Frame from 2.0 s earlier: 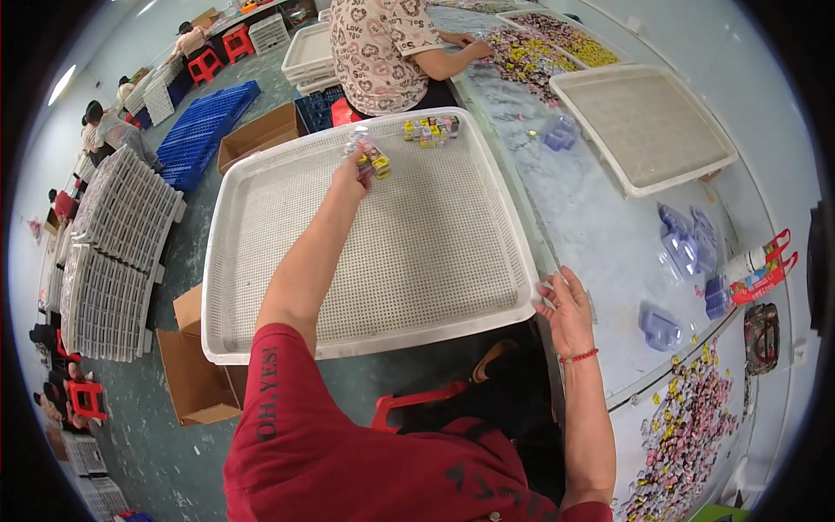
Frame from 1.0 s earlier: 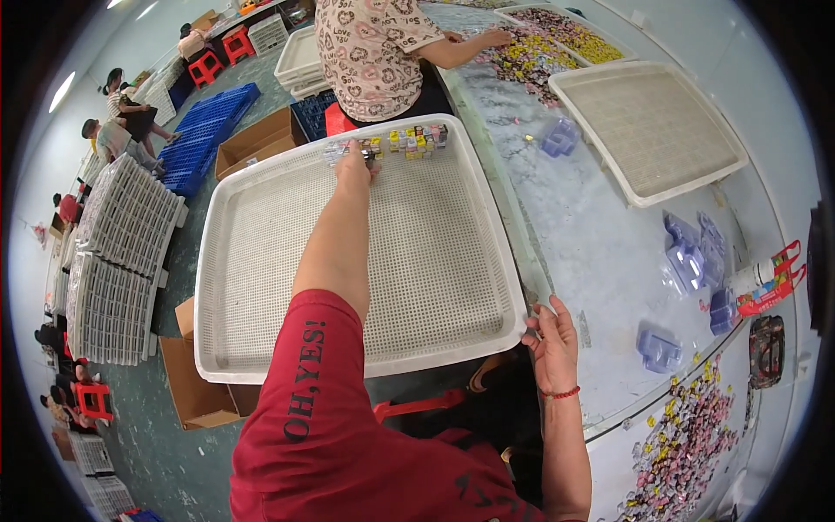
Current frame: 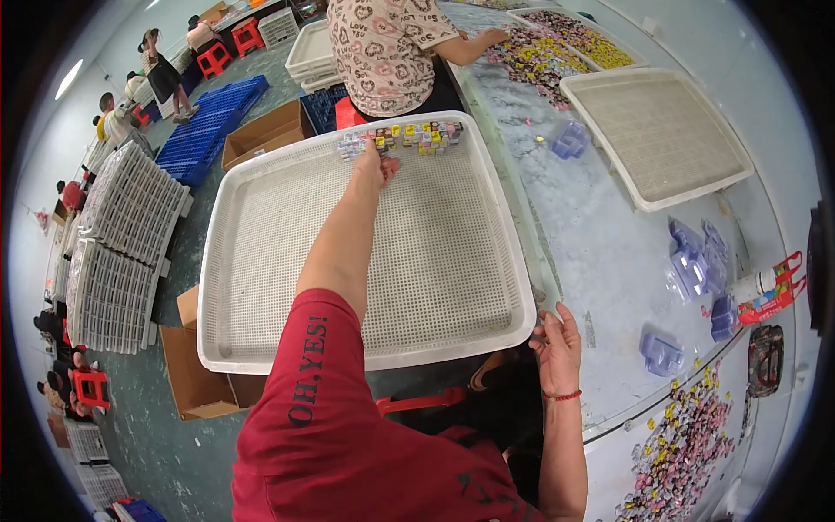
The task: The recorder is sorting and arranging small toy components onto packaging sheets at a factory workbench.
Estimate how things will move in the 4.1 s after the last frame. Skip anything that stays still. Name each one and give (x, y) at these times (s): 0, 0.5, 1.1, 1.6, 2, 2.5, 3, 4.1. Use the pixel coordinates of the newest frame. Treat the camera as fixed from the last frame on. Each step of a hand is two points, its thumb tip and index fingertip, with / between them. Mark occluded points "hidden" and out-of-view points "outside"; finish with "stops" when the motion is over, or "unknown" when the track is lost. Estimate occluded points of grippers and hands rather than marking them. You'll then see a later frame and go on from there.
clear blister pack filled with colorful miniatures: (369, 141) (388, 143) (397, 153) stops
left hand: (362, 132)/(386, 153) (419, 131)/(421, 151) (648, 363)/(654, 353) (655, 351)/(652, 348) (657, 348)/(650, 343) (660, 342)/(656, 340) (565, 488)/(577, 489) (596, 478)/(612, 472)
right hand: (549, 316)/(554, 301) (531, 359)/(536, 346) (546, 453)/(552, 439) (548, 459)/(555, 443) (548, 460)/(555, 445) (554, 461)/(558, 446) (666, 483)/(675, 487) (616, 488)/(629, 483)

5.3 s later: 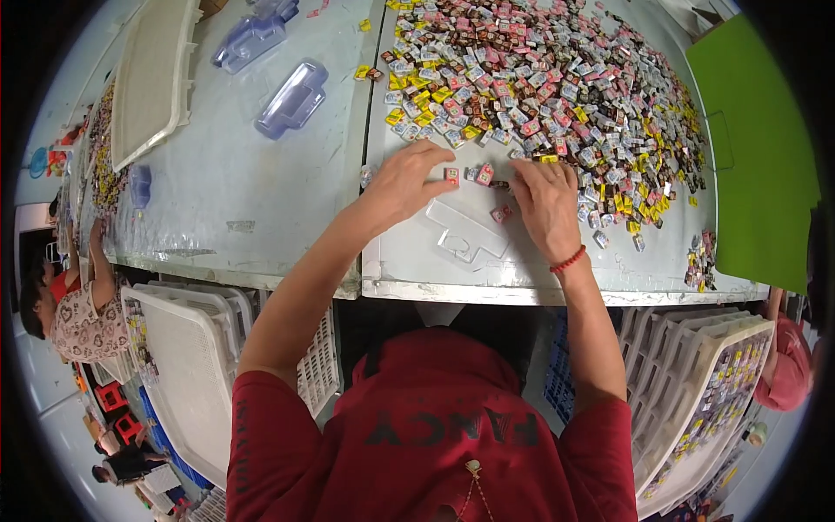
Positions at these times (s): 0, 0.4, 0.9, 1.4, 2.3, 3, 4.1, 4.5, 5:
pink miniature carton: (485, 174) (486, 175) (471, 173) (457, 180) hidden (458, 185) (461, 181) stops
left hand: (446, 181)/(450, 156) (472, 187)/(478, 160) (468, 175)/(466, 165) (440, 189)/(439, 174) (481, 185)/(481, 167) (449, 200)/(452, 167) (449, 193)/(451, 176) stops
right hand: (512, 180)/(510, 165) (516, 193)/(515, 179) (506, 197)/(511, 186) (484, 179)/(488, 167) (502, 221)/(504, 210) (510, 183)/(510, 164) (481, 188)/(478, 164) (490, 190)/(488, 165) (489, 190)/(487, 165)

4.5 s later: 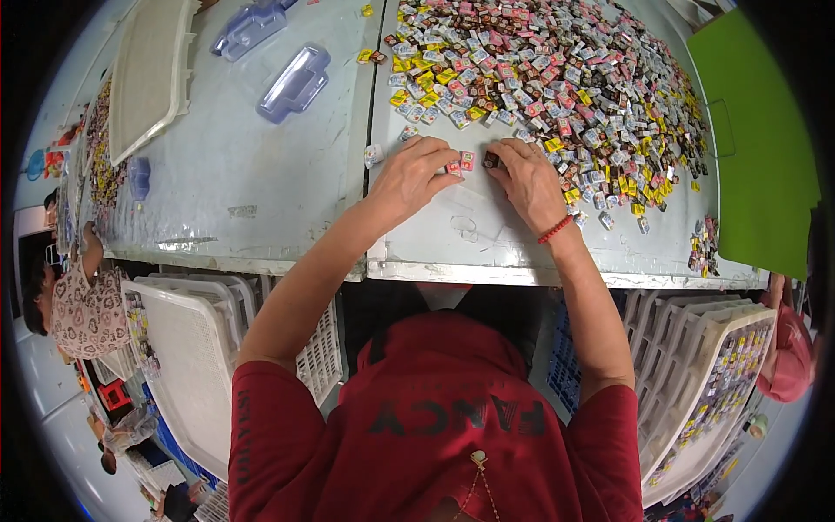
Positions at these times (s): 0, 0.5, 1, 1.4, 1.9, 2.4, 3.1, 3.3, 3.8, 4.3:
pink miniature carton: (467, 161) (466, 160) (459, 159) (460, 162) (464, 156) (470, 218) (464, 213) stops
dark brown miniature carton: (491, 159) (491, 161) (476, 160) (477, 162) (478, 157) (481, 216) stops
left hand: (453, 180)/(455, 157) (453, 178)/(451, 157) (450, 177)/(446, 156) (453, 171)/(452, 149) (464, 163)/(466, 145) (469, 224)/(467, 212) (455, 274)/(461, 212) (453, 255)/(454, 199) (465, 227)/(478, 195) (467, 219)/(473, 201)
right hand: (494, 171)/(492, 146) (494, 171)/(491, 147) (479, 170)/(476, 147) (479, 171)/(477, 148) (482, 166)/(480, 144) (488, 225)/(483, 203) (453, 254)/(477, 207) (487, 237)/(502, 204) (488, 226)/(494, 209) (494, 203)/(497, 196)

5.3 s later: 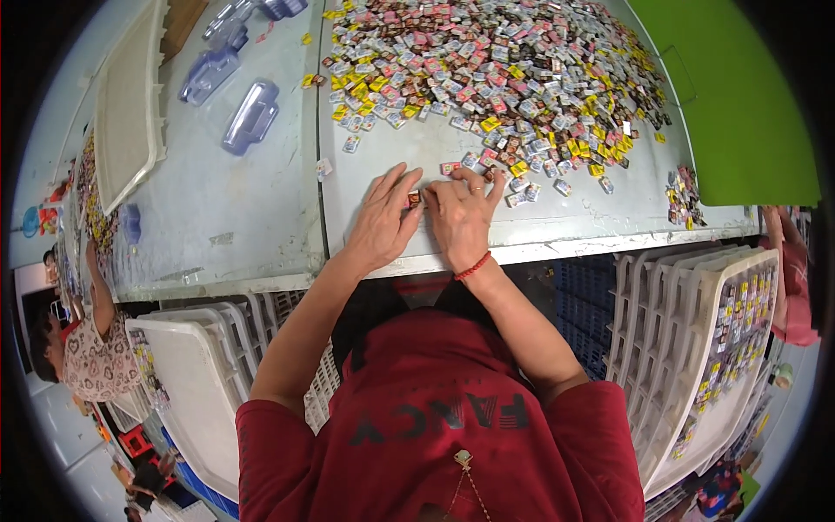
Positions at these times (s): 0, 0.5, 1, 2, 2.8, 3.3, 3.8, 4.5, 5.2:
clear T-shaped blister shell: (423, 211) (438, 207) (438, 207) (438, 207) (438, 207) (438, 207) (438, 207) (443, 212) (450, 217)
pink miniature carton: (451, 168) (451, 168) (451, 168) (452, 164) (451, 171) (432, 153) (453, 194) hidden hidden
yellow miniature carton: hidden (518, 168) (521, 161) (518, 163) (498, 189) (491, 186) (468, 191) (454, 194) (457, 197)
left hand: (418, 213)/(416, 175) (484, 183)/(494, 170) (470, 158)/(468, 143) (450, 167)/(454, 155) (443, 173)/(458, 166) (425, 172)/(444, 158) (452, 200)/(452, 186) (438, 205)/(445, 191) (444, 220)/(450, 193)
right hand: (432, 194)/(434, 190) (512, 171)/(521, 164) (518, 167)/(524, 160) (522, 168)/(523, 153) (503, 195)/(504, 182) (499, 195)/(498, 178) (478, 197)/(473, 180) (462, 206)/(458, 195) (464, 214)/(465, 197)

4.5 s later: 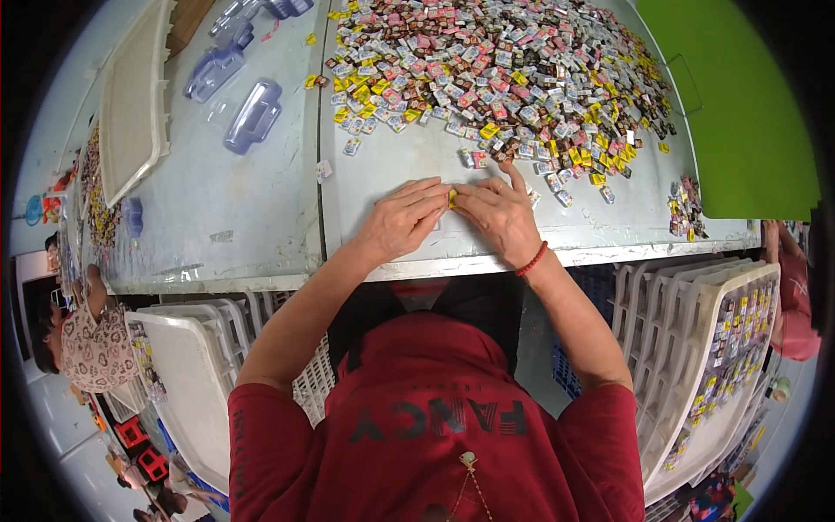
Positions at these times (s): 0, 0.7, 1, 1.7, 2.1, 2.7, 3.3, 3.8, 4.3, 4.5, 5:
clear T-shaped blister shell: (441, 217) (449, 221) (415, 212) stops
blue and white miniature carton: hidden hidden hidden hidden hidden hidden (379, 167) (377, 174) (404, 142) (408, 131) (408, 148)
yellow miniature carton: hidden hidden hidden hidden hidden hidden (410, 119) (410, 119) (414, 122) (413, 117) (413, 141)
dark brown miniature carton: hidden hidden hidden hidden hidden hidden (446, 156) (435, 152) (437, 129) (435, 125) (434, 146)
left hand: (437, 209)/(445, 195) (443, 223)/(450, 196) (374, 164)/(373, 146) (379, 160)/(372, 147) (425, 146)/(414, 138) (414, 148)/(398, 143) (386, 182)/(373, 155) (383, 181)/(375, 169) (410, 156)/(405, 139) (410, 141)/(408, 126) (411, 158)/(410, 137)
right hand: (461, 210)/(458, 200) (463, 219)/(465, 201) (478, 184)/(476, 168) (427, 132)/(423, 120) (472, 102)/(469, 88) (459, 125)/(463, 123) (459, 160)/(454, 136) (432, 164)/(440, 144) (440, 136)/(437, 118) (439, 133)/(436, 114) (441, 150)/(428, 130)

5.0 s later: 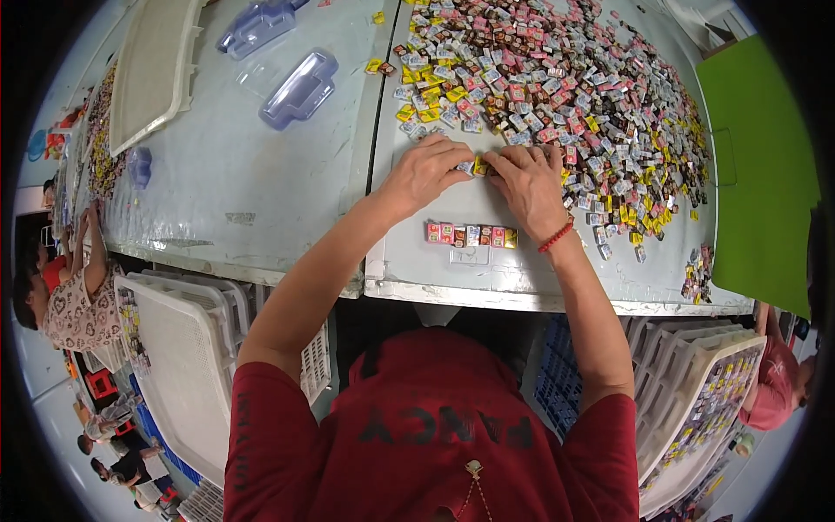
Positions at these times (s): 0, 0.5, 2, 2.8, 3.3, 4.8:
yellow miniature carton: (480, 166) (479, 168) (471, 257) (475, 254) (472, 256) hidden
dark brown miniature carton: (491, 170) (491, 169) (480, 248) (482, 246) (485, 243) hidden
left hand: (465, 177)/(470, 155) (476, 175)/(480, 155) (462, 261)/(467, 248) (458, 274)/(469, 253) (450, 273)/(461, 250) (453, 265)/(448, 236)
right hand: (497, 176)/(489, 153) (494, 176)/(491, 156) (483, 261)/(486, 250) (484, 272)/(484, 254) (490, 277)/(485, 250) (468, 230)/(469, 221)

